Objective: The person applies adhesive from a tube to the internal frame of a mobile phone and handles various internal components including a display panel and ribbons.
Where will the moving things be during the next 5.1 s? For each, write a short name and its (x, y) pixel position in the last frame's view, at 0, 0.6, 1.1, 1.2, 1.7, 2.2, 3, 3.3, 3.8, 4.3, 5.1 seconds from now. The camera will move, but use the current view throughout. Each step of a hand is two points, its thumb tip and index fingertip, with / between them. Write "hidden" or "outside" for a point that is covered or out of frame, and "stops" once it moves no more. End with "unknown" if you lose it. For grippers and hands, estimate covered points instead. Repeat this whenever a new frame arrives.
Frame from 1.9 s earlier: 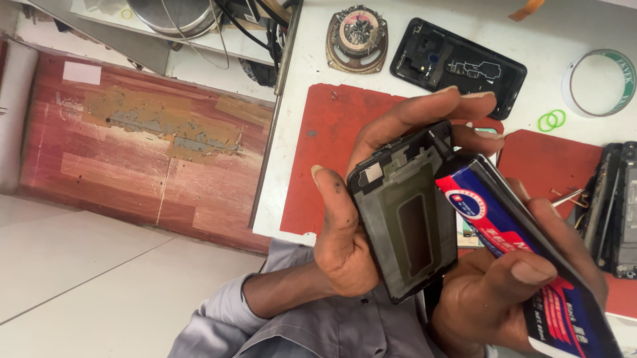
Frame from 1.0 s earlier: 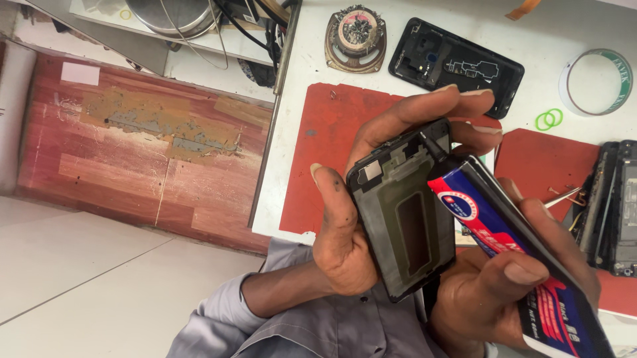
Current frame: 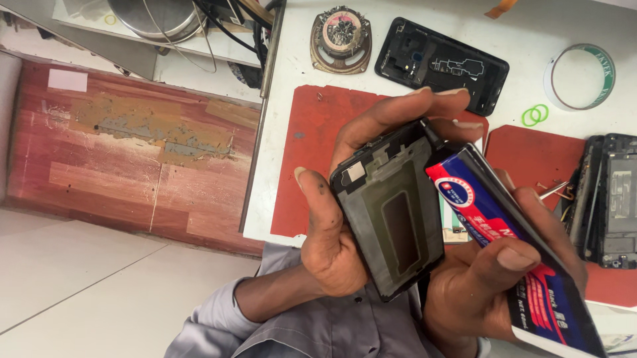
black and grey phone frame: hidden (390, 211) (389, 212) (390, 212) (390, 213) (391, 214) (392, 212) (389, 211) (379, 202) (381, 204) (403, 168)
blue and red adhesive tube: (510, 250) (505, 253) (509, 254) (503, 257) (509, 254) (506, 256) (511, 252) (510, 255) (495, 160) (470, 145) (526, 156)
right hand: (522, 251)/(533, 211) (523, 253)/(527, 209) (529, 252)/(540, 210) (529, 253)/(538, 211) (525, 254)/(534, 215) (520, 251)/(530, 213) (532, 253)/(537, 216) (534, 256)/(538, 224) (521, 183)/(484, 151) (498, 167)/(468, 139) (555, 163)/(516, 131)

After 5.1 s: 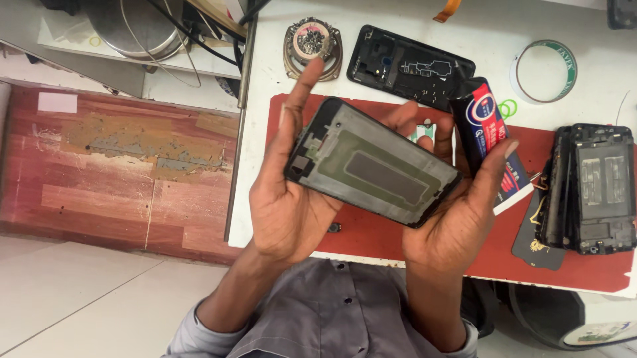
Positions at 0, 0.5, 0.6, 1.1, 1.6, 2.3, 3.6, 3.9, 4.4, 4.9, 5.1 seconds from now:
black and grey phone frame: (371, 164) (385, 190) (388, 189) (396, 211) (387, 245) (370, 202) (355, 159) (357, 157) (360, 158) stops
blue and red adhesive tube: (491, 144) (500, 147) (506, 147) (510, 148) (500, 156) (561, 152) (419, 252) (392, 254) (378, 253) stops
left hand: (276, 118)/(316, 62) (308, 122)/(401, 139) (317, 130)/(404, 147) (339, 162)/(415, 168) (356, 213)/(420, 201) (333, 168)/(406, 152) (315, 133)/(381, 116) (317, 121)/(384, 114) (318, 122)/(386, 112) (321, 126)/(373, 119) (318, 125)/(388, 113)
right hand: (517, 149)/(480, 120) (529, 156)/(486, 127) (536, 157)/(490, 128) (544, 157)/(489, 140) (541, 160)/(494, 129) (596, 173)/(542, 141) (432, 268)/(432, 217) (389, 261)/(399, 210) (372, 257)/(384, 210) (375, 249)/(388, 208) (374, 252)/(386, 208)

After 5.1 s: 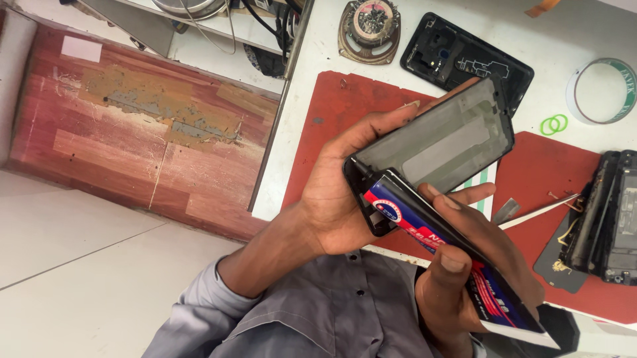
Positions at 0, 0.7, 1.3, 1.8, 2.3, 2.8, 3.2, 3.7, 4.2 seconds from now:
blue and red adhesive tube: (446, 247) (446, 248) (444, 249) (448, 248) (449, 248) (441, 255) (448, 252) (459, 246) (461, 247)
left hand: (394, 110)/(465, 111) (396, 109)/(469, 111) (395, 109)/(470, 112) (394, 110)/(465, 111) (390, 111)/(453, 117) (391, 114)/(455, 123) (389, 118)/(438, 121) (388, 119)/(430, 127) (390, 117)/(434, 129)
right hand: (450, 245)/(451, 205) (453, 242)/(450, 204) (450, 246)/(453, 205) (453, 246)/(455, 206) (456, 248)/(457, 207) (448, 251)/(450, 210) (457, 251)/(458, 210) (466, 250)/(464, 208) (470, 254)/(470, 209)

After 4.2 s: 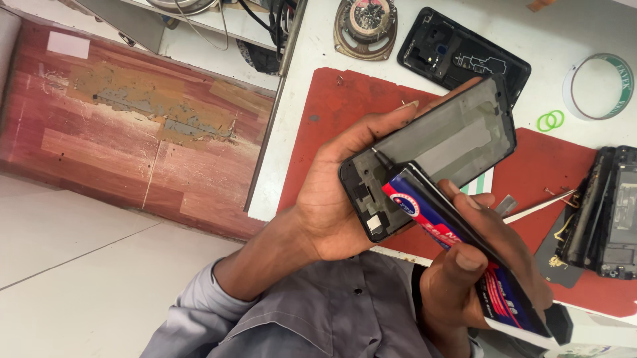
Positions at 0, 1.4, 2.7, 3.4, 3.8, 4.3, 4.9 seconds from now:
blue and red adhesive tube: (459, 244) (471, 238) (473, 239) (477, 238) (480, 235) (490, 229) (486, 233)
left hand: (386, 112)/(431, 124) (389, 112)/(440, 127) (385, 111)/(444, 125) (385, 112)/(443, 125) (384, 116)/(440, 132) (385, 110)/(448, 132) (386, 110)/(457, 134)
right hand: (468, 252)/(467, 206) (487, 249)/(482, 202) (487, 249)/(488, 202) (493, 245)/(491, 201) (498, 244)/(495, 200) (507, 241)/(504, 196) (507, 242)/(503, 198)

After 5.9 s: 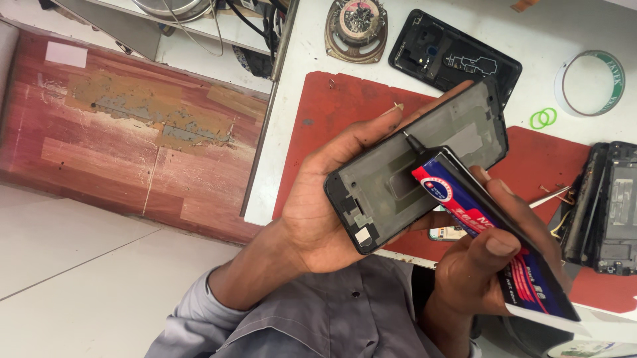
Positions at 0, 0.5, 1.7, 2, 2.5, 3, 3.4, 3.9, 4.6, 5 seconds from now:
blue and red adhesive tube: (487, 228) (495, 219) (501, 225) (505, 223) (507, 223) (512, 223) (515, 221) (506, 224) (513, 221) (516, 217)
left hand: (377, 112)/(440, 131) (377, 113)/(451, 122) (380, 116)/(460, 120) (379, 119)/(455, 124) (376, 120)/(449, 135) (380, 121)/(459, 128) (379, 121)/(460, 129) (378, 121)/(457, 127) stops
right hand: (507, 235)/(507, 193) (512, 227)/(513, 188) (518, 227)/(516, 189) (520, 229)/(520, 190) (525, 227)/(522, 190) (531, 228)/(527, 189) (535, 227)/(532, 187) (527, 231)/(527, 190) (534, 225)/(540, 185) (536, 224)/(537, 184)

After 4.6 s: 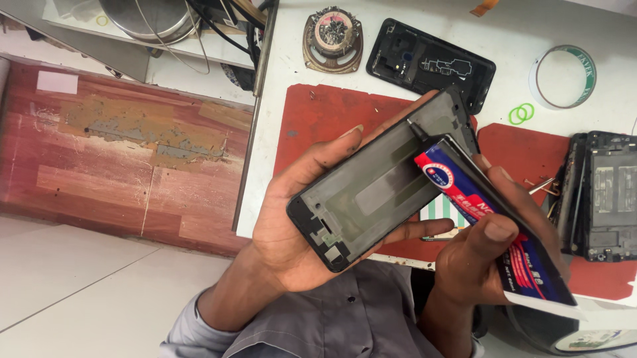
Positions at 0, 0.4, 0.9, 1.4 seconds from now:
blue and red adhesive tube: (489, 217) (491, 213) (495, 212) (500, 205)

